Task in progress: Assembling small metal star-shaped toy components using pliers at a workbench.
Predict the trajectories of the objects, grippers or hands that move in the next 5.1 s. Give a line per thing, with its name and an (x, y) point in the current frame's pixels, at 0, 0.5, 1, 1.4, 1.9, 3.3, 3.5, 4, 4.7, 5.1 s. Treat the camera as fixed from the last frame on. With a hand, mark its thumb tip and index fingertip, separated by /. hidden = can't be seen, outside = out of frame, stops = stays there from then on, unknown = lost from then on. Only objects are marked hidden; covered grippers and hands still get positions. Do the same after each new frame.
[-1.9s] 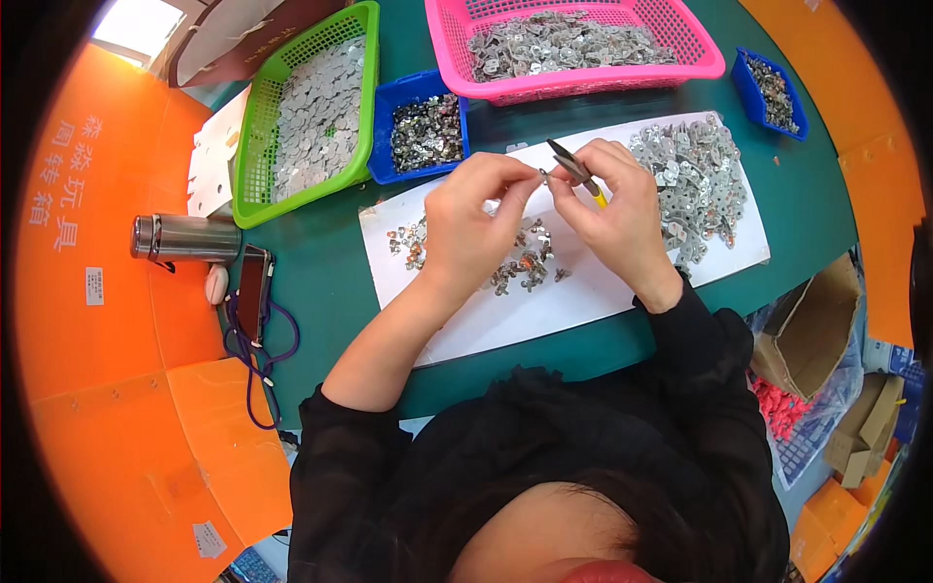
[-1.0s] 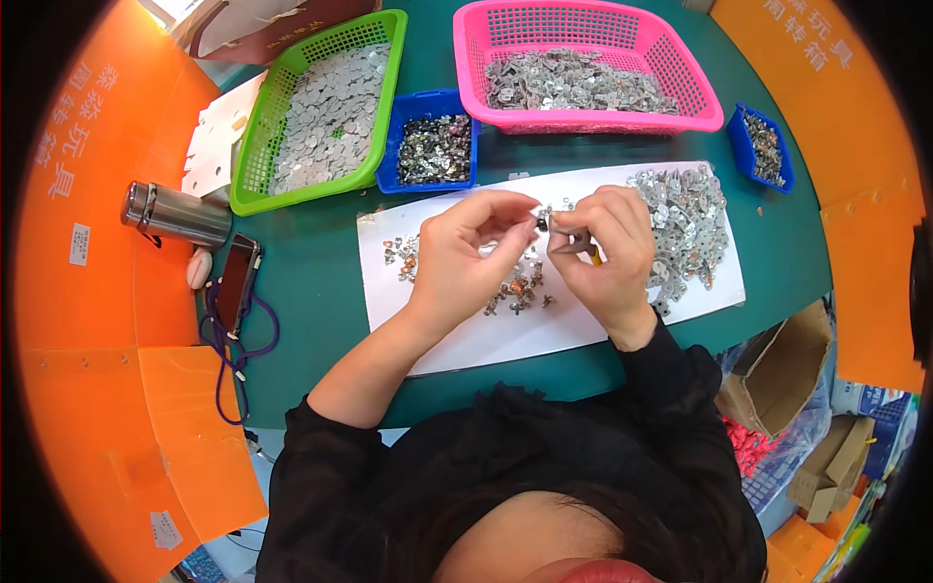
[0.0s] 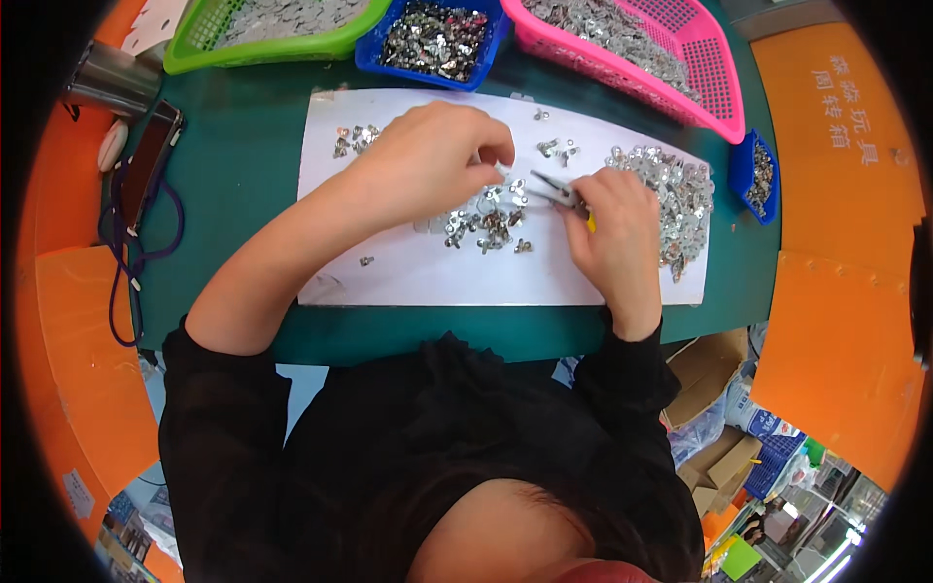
yellow-handled needle-nose pliers: (570, 198) (560, 207) (595, 185) (604, 186) (626, 179) (599, 181) (603, 183) (571, 215) (547, 209) (579, 200)
left hand: (493, 174)/(496, 159) (497, 210)/(506, 187) (536, 168)/(541, 163) (540, 161)/(541, 161) (530, 169)/(530, 174) (408, 53)/(415, 48) (449, 54)/(455, 50) (501, 165)/(505, 151) (484, 215)/(483, 198) (511, 190)/(510, 189)
right hand: (573, 210)/(578, 192) (549, 213)/(549, 194) (554, 188)/(568, 177) (561, 183)/(573, 171) (579, 173)/(580, 175) (569, 175)/(570, 177) (571, 177)/(574, 178) (548, 203)/(553, 187) (534, 213)/(541, 196) (561, 197)/(568, 188)

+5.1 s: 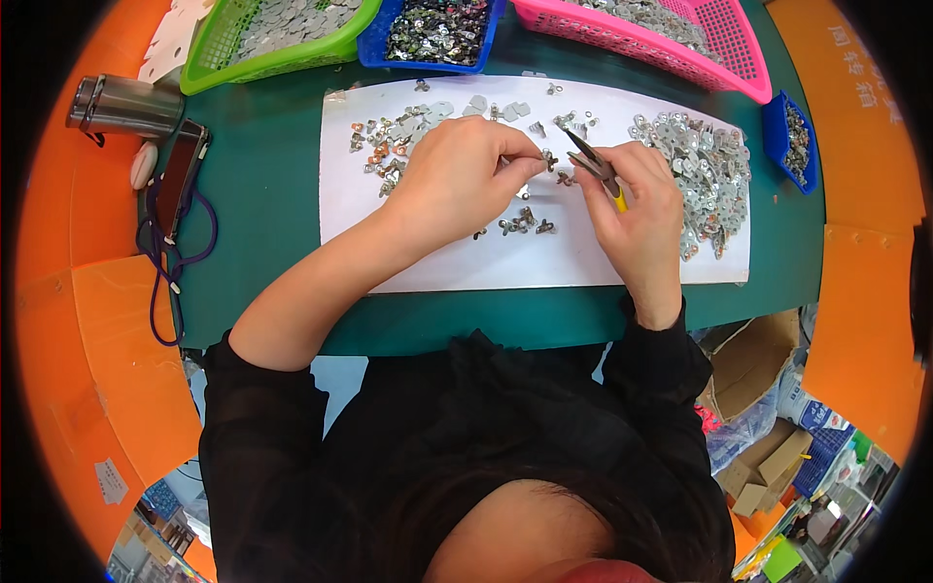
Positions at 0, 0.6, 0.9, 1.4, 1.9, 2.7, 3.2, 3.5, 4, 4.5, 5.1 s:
yellow-handled needle-nose pliers: (605, 172) (608, 179) (602, 227) (626, 206) (629, 204) (636, 205) (688, 197) (603, 210) (581, 235) (596, 224) (642, 187)
small three-lobed metal piece: (550, 160) (564, 159) (568, 172) (582, 156) (589, 156) (601, 157) hidden hidden hidden hidden hidden
small three-lobed metal piece: hidden hidden hidden hidden hidden hidden hidden hidden (524, 228) (550, 210) (519, 165)
left hand: (532, 166)/(533, 167) (548, 164)/(548, 168) (527, 154)/(528, 194) (562, 165)/(570, 137) (584, 160)/(588, 129) (577, 177)/(583, 133) (526, 131)/(530, 117) (508, 219)/(519, 205) (514, 235)/(524, 212) (533, 216)/(542, 202) (522, 176)/(525, 163)
right hand: (585, 170)/(592, 160) (580, 173)/(584, 157) (592, 190)/(589, 165) (594, 173)/(599, 160) (599, 170)/(604, 159) (602, 172)/(613, 162) (666, 181)/(668, 172) (615, 220)/(607, 195) (582, 243)/(573, 219) (571, 229)/(580, 207) (633, 177)/(639, 167)

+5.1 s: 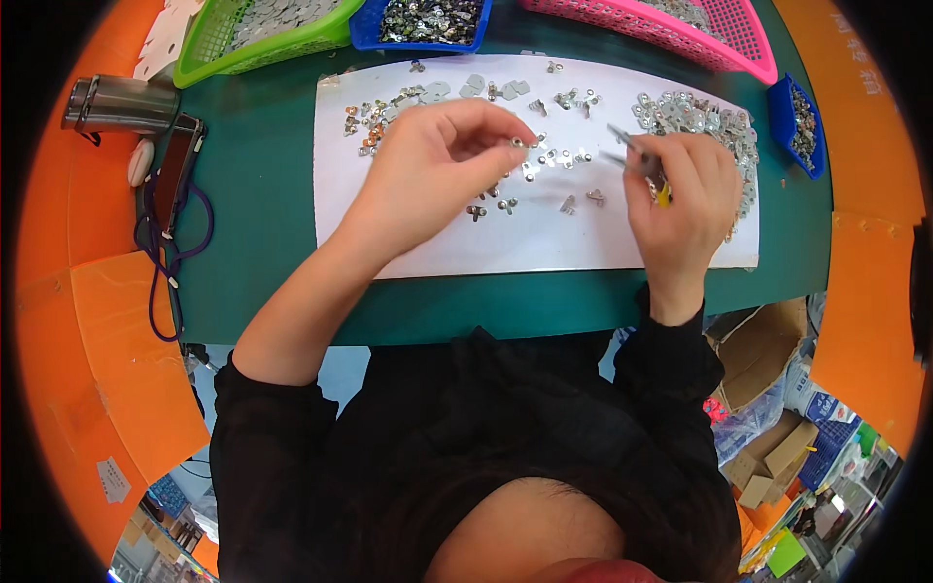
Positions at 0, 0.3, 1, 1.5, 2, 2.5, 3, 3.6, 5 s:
yellow-handled needle-nose pliers: (649, 166) (622, 141) (584, 182) (578, 187) (549, 218) (546, 179) (516, 194) (533, 183) (524, 249)
small flat gray plate: hidden hidden hidden (423, 147) (425, 139) (470, 198) (460, 202) (457, 193) (457, 229)
small three-lobed metal piece: hidden hidden hidden hidden hidden (493, 183) (473, 192) (464, 183) (467, 223)
left hand: (523, 155)/(525, 141) (538, 169)/(543, 159) (369, 150)/(366, 141) (441, 154)/(432, 140) (413, 133)/(397, 146) (464, 209)/(472, 164) (453, 202)/(448, 163) (442, 202)/(437, 178) (437, 221)/(460, 194)
right hand: (639, 156)/(645, 145) (632, 150)/(632, 130) (576, 180)/(555, 153) (569, 182)/(550, 157) (550, 213)/(539, 193) (524, 191)/(525, 171) (505, 199)/(500, 174) (493, 193)/(499, 177) (493, 226)/(490, 201)

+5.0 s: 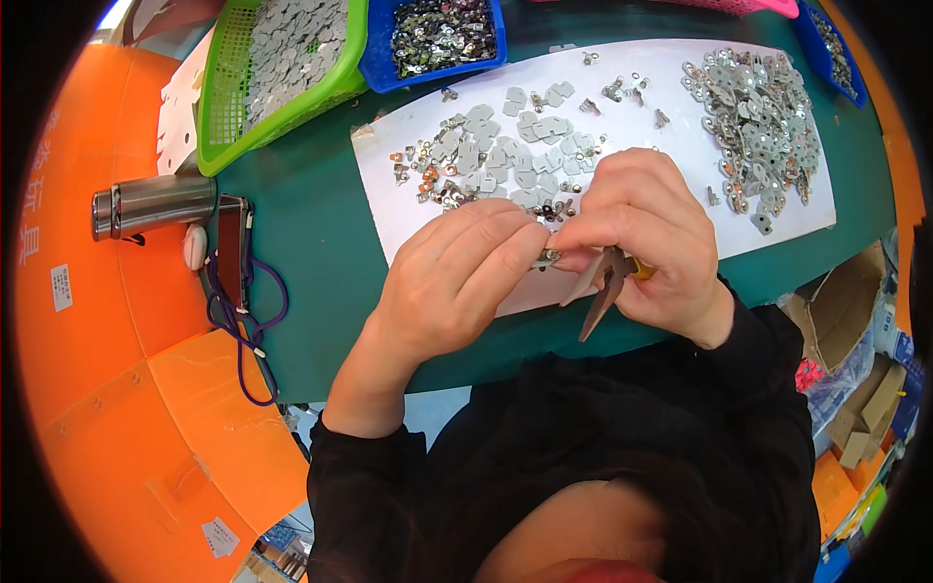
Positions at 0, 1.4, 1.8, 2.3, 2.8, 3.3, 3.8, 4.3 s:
yellow-handled needle-nose pliers: (612, 271) (576, 236) (568, 236) (577, 267) (573, 267) (598, 225) (588, 231) (644, 224)
small flat gray plate: (539, 262) (514, 248) (514, 230) (527, 260) (523, 268) (526, 237) (532, 243) (440, 194)
small three-lobed metal piece: (548, 254) (523, 235) (572, 276) (628, 326) stops
left hand: (516, 256)/(533, 226) (502, 237)/(502, 227) (498, 230)/(506, 225) (502, 255)/(513, 245) (502, 261)/(508, 257) (501, 241)/(508, 240) (500, 255)/(514, 247) (438, 196)/(444, 200)
right hand: (575, 250)/(567, 230) (548, 264)/(575, 215) (552, 252)/(582, 227) (579, 264)/(612, 307) (580, 269)/(611, 292) (604, 248)/(637, 217) (607, 256)/(647, 223) (637, 222)/(625, 202)

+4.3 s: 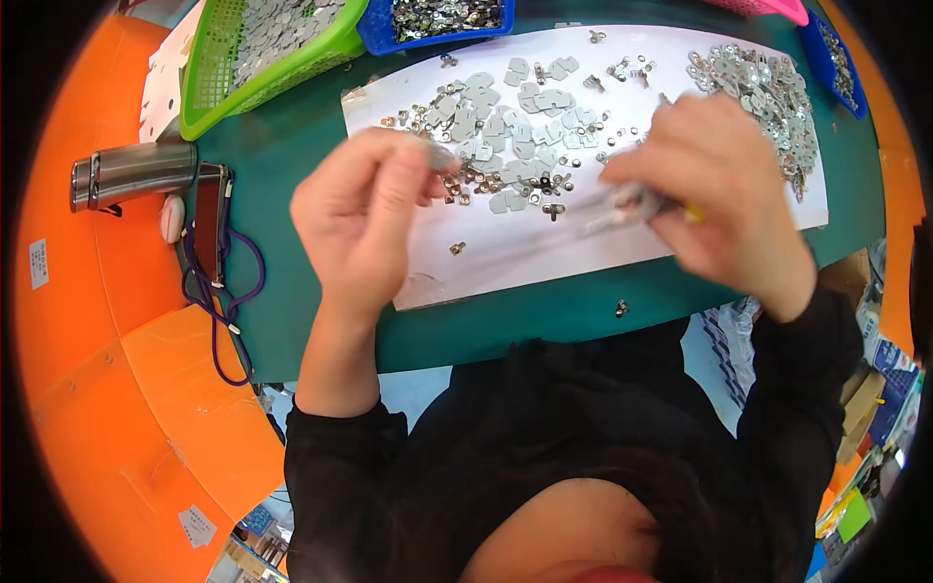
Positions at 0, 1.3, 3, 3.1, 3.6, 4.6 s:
yellow-handled needle-nose pliers: (647, 203) (694, 183) (629, 67) (669, 57) (688, 208) (695, 200)
small flat gray plate: (436, 156) (575, 177) (559, 99) (531, 102) (594, 169) (585, 198)
small three-lobed metal piece: hidden hidden hidden hidden (614, 162) (598, 188)
left hand: (434, 158)/(440, 163) (531, 176)/(596, 181) (526, 101)/(578, 129) (502, 102)/(554, 122) (562, 157)/(600, 190) (582, 198)/(585, 173)
right hand: (639, 201)/(630, 178) (614, 174)/(620, 163) (623, 72)/(623, 51) (632, 70)/(633, 52) (620, 171)/(622, 156) (602, 210)/(617, 169)

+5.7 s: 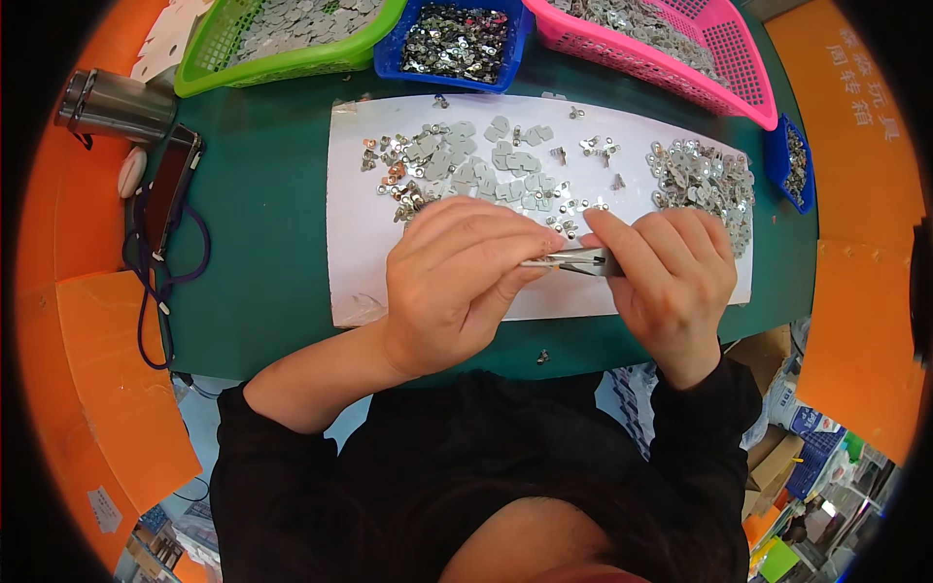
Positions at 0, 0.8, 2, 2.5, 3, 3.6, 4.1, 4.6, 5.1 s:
yellow-handled needle-nose pliers: (601, 262) (579, 281) (571, 253) (563, 258) (549, 246) hidden hidden (638, 226) (654, 257)
small flat gray plate: (541, 262) (527, 247) (514, 221) (514, 222) (499, 213) hidden hidden hidden hidden
small three-lobed metal piece: (553, 255) (539, 254) (528, 234) (524, 235) hidden hidden hidden hidden hidden
left hand: (540, 268)/(549, 241) (523, 247)/(524, 249) (515, 227)/(513, 238) (513, 226)/(513, 241) (498, 214)/(510, 231) (562, 342)/(563, 325) (526, 358)/(533, 356) (525, 284)/(531, 278) (491, 194)/(480, 176)
right hand: (607, 241)/(601, 221) (576, 280)/(588, 338) (554, 270)/(586, 278) (545, 275)/(580, 287) (533, 264)/(563, 276) (727, 245)/(718, 237) (719, 232)/(710, 232) (588, 215)/(592, 208) (616, 225)/(616, 222)

